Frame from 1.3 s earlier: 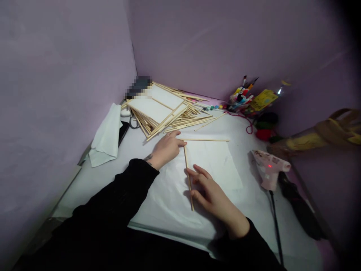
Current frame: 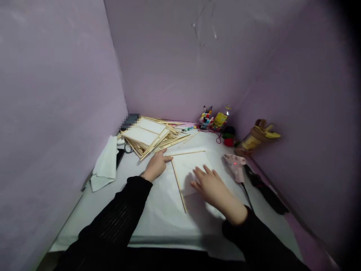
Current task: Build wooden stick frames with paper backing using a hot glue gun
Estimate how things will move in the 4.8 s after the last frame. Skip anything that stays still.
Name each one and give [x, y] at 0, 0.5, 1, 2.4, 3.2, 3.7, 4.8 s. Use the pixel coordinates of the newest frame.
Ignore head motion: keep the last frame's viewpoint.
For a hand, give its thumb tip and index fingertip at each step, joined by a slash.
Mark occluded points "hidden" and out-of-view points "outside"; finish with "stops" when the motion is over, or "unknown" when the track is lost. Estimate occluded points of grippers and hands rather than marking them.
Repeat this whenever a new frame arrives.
wooden stick: hidden hidden hidden [204, 150] [234, 186] [235, 195] [231, 218]
left hand: [165, 161]/[172, 158] [165, 159]/[170, 158] [162, 158]/[170, 155] [166, 154]/[172, 152] [199, 180]/[201, 180] [204, 174]/[205, 174] [225, 196]/[216, 188]
right hand: [191, 182]/[191, 172] [191, 172]/[197, 159] [191, 154]/[189, 153] [208, 132]/[206, 134] [276, 192]/[271, 192] [271, 219]/[265, 214] [241, 244]/[233, 244]

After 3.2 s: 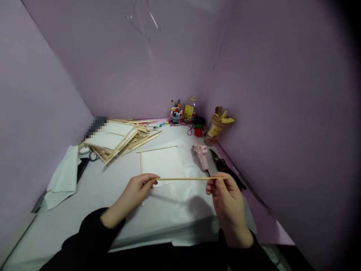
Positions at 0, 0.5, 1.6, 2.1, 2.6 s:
wooden stick: [185, 179] [190, 187] [179, 211] [179, 220] [173, 197]
left hand: [155, 179]/[160, 178] [160, 172]/[163, 172] [168, 192]/[165, 185] [164, 188]/[159, 182] [162, 173]/[159, 165]
right hand: [216, 179]/[214, 179] [220, 203]/[219, 198] [190, 232]/[187, 234] [190, 233]/[187, 230] [185, 223]/[184, 223]

